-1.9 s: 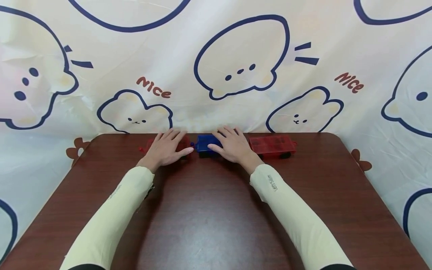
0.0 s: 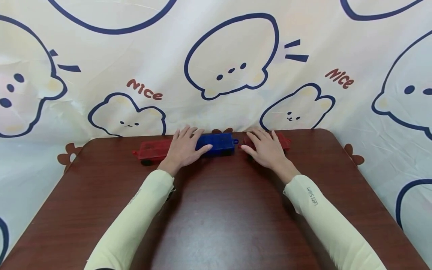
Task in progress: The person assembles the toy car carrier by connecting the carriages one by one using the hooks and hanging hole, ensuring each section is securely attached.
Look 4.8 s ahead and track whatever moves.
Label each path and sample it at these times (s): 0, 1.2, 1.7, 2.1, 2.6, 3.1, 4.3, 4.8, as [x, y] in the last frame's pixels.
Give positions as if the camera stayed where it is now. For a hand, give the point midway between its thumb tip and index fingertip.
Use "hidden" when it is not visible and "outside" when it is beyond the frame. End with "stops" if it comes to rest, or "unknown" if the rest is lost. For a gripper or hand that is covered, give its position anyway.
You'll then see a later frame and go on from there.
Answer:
left hand: [203, 138] [221, 138] unknown

